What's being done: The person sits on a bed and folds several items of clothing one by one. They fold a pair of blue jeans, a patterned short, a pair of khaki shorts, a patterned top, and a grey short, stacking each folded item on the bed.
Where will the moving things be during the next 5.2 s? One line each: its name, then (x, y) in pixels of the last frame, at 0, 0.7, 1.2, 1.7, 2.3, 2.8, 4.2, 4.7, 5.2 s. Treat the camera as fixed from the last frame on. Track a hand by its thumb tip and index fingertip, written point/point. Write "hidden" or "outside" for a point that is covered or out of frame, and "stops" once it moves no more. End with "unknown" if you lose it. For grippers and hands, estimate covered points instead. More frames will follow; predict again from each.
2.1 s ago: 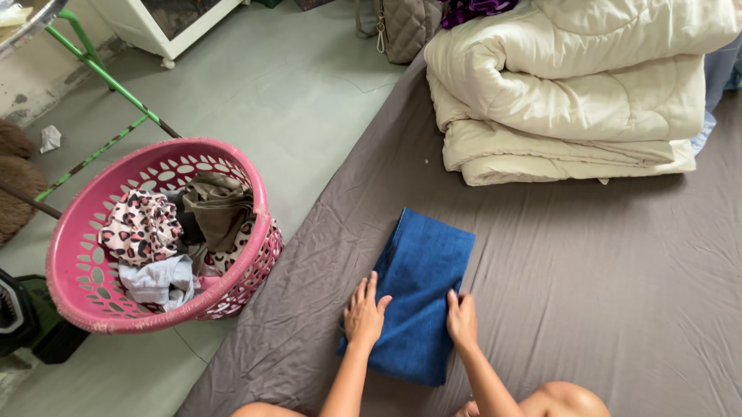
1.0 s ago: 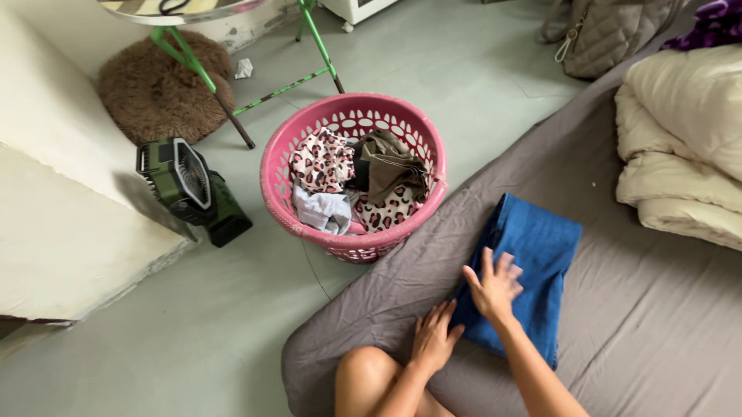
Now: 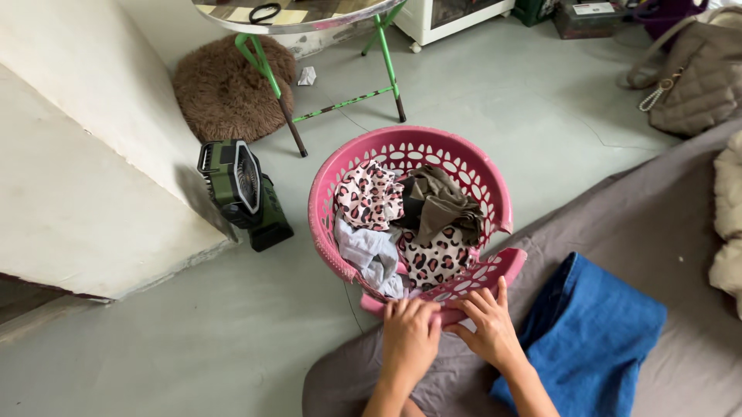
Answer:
leopard print shorts: (369, 195) (387, 197) (569, 386) outside outside outside outside outside outside
left hand: (438, 314)/(435, 307) (414, 217)/(412, 212) (624, 393)/(635, 375) (555, 375)/(556, 353) (621, 388)/(629, 383) outside outside outside outside
right hand: (448, 327)/(452, 300) (458, 292)/(466, 255) (608, 395)/(595, 344) outside outside outside outside outside outside

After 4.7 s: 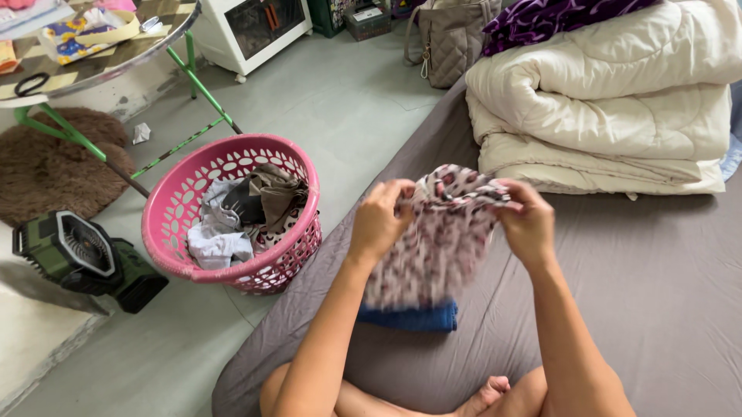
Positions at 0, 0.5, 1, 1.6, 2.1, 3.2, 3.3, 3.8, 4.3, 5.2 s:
leopard print shorts: (435, 237) (416, 281) (419, 249) (400, 242) (373, 229) stops
khaki T-shirt with black print: (269, 195) (269, 195) (269, 195) (269, 195) (269, 195) (269, 195) (269, 195) (269, 195) (269, 206) (240, 192)
leopard print top: (277, 232) (277, 232) (277, 232) (277, 232) (294, 238) (270, 222) (247, 196) (260, 222) (263, 238) (263, 238)
left hand: (408, 208)/(411, 190) (386, 326)/(385, 318) (391, 254)/(364, 241) (351, 241)/(343, 229) (297, 246)/(291, 246) (254, 196)/(253, 196) (221, 174)/(222, 173) (246, 197)/(247, 197) (290, 247)/(280, 250) (245, 214)/(244, 214)
right hand: (490, 207)/(494, 184) (462, 352)/(456, 329) (450, 241)/(463, 236) (416, 229)/(434, 208) (280, 227)/(286, 225) (277, 234)/(283, 229) (276, 233)/(283, 229) (282, 239)/(284, 225) (279, 236)/(274, 199) (237, 168)/(262, 173)

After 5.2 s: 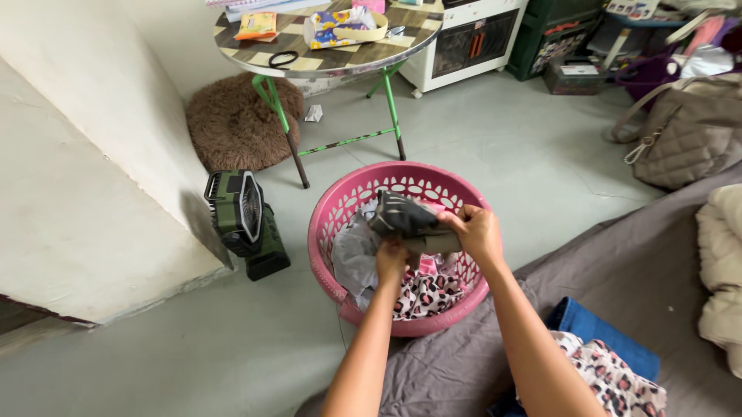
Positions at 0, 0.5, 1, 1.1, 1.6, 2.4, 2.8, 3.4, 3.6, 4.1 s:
folded blue jeans: (603, 332) (603, 332) (603, 332) (603, 332) (603, 332) (603, 332) (603, 332) (603, 332) (603, 332) outside
khaki T-shirt with black print: (415, 226) (518, 275) outside outside outside outside outside outside outside outside
left hand: (405, 246)/(403, 245) (473, 280)/(463, 249) (618, 305)/(625, 294) (636, 301)/(640, 291) outside outside outside (514, 382)/(492, 348) (525, 392)/(500, 350) (514, 371)/(503, 362)
right hand: (440, 213)/(461, 228) (612, 189)/(586, 220) outside outside outside outside (729, 401)/outside outside outside outside

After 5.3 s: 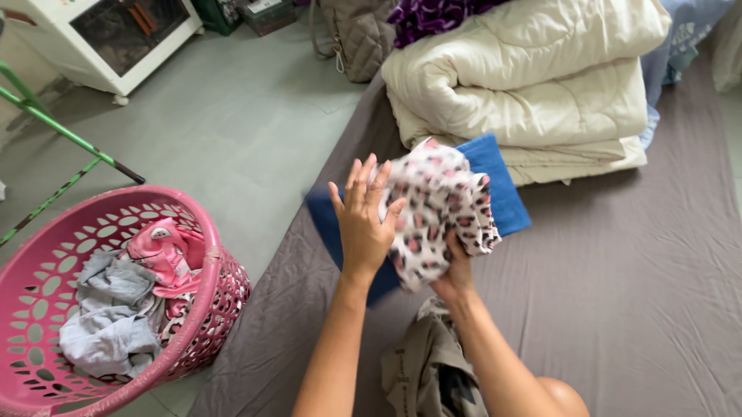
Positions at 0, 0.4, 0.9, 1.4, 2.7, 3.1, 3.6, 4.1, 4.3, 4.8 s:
folded blue jeans: (417, 214) (380, 219) (376, 225) stops
leopard print shorts: (438, 212) (375, 221) (377, 228) stops
khaki T-shirt with black print: (435, 371) (435, 371) (429, 404) outside outside outside outside outside (305, 398) (385, 381)
left hand: (398, 207)/(388, 174) (339, 316)/(326, 305) (405, 364)/(408, 357) (190, 410)/(192, 362) outside outside outside (256, 381)/(267, 362) (164, 312)/(192, 279) (242, 410)/(253, 388)
right hand: (452, 232)/(430, 221) (396, 244)/(382, 248) (464, 345)/(478, 326) (558, 277)/(549, 261) (472, 307)/(461, 304) (532, 332)/(543, 316) (460, 394)/(471, 355) (476, 307)/(464, 294) (519, 223)/(520, 216) (561, 304)/(562, 300)

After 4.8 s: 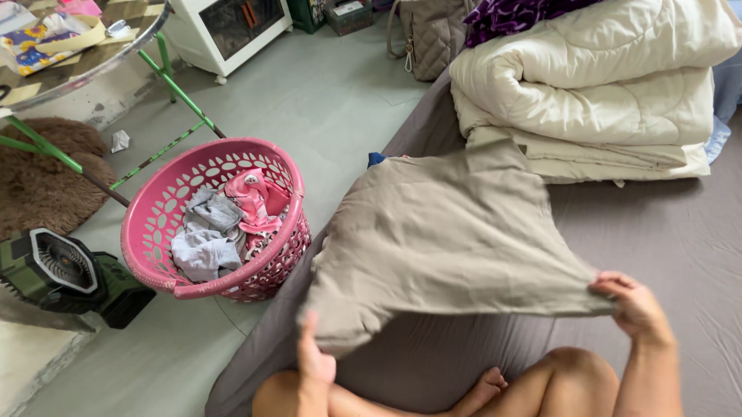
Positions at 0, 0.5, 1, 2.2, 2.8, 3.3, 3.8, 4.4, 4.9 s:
khaki T-shirt with black print: (446, 243) (434, 264) (440, 279) (432, 289) (438, 281) (449, 283) (448, 285) (451, 282) (457, 284)
left hand: (307, 318)/(313, 309) (355, 357)/(339, 340) (328, 332)/(335, 330) (326, 368)/(316, 350) (323, 373)/(318, 351) (319, 365)/(318, 359) (325, 386)/(323, 357) (328, 344)/(312, 342) (348, 276)/(345, 268)
right hand: (596, 281)/(597, 277) (551, 333)/(571, 334) (574, 295)/(568, 296) (537, 287)/(551, 272) (512, 266)/(532, 246) (358, 277)/(369, 265) (376, 275)/(395, 272) (388, 276)/(395, 271) (394, 275)/(397, 269)

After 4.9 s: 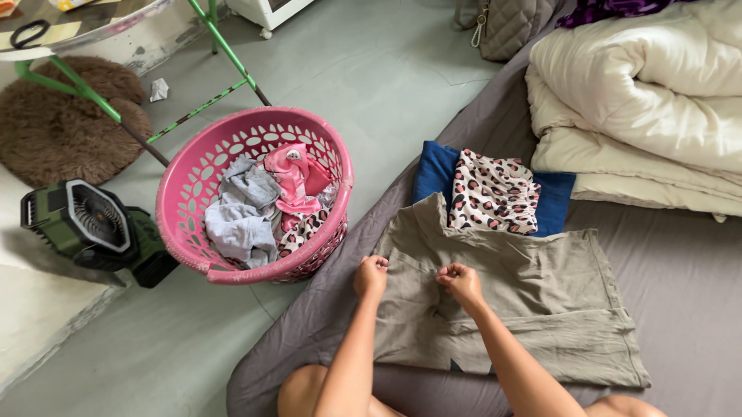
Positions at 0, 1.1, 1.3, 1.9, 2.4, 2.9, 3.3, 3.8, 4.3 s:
khaki T-shirt with black print: (504, 299) (483, 312) (476, 314) (478, 302) (479, 311) (488, 342) (476, 343) (477, 341) (475, 332)
left hand: (385, 270)/(383, 261) (373, 371)/(384, 355) (381, 292)/(373, 279) (396, 210)/(389, 225) (394, 217)/(391, 200) (377, 332)/(382, 321) (358, 279)/(350, 282) (357, 278)/(348, 281) (407, 397)/(409, 362)
right hand: (435, 278)/(439, 272) (496, 375)/(489, 362) (550, 292)/(563, 283) (591, 243)/(607, 249) (599, 254)/(607, 249) (651, 306)/(632, 300) (604, 276)/(607, 286) (615, 279)/(613, 282) (599, 320)/(623, 309)

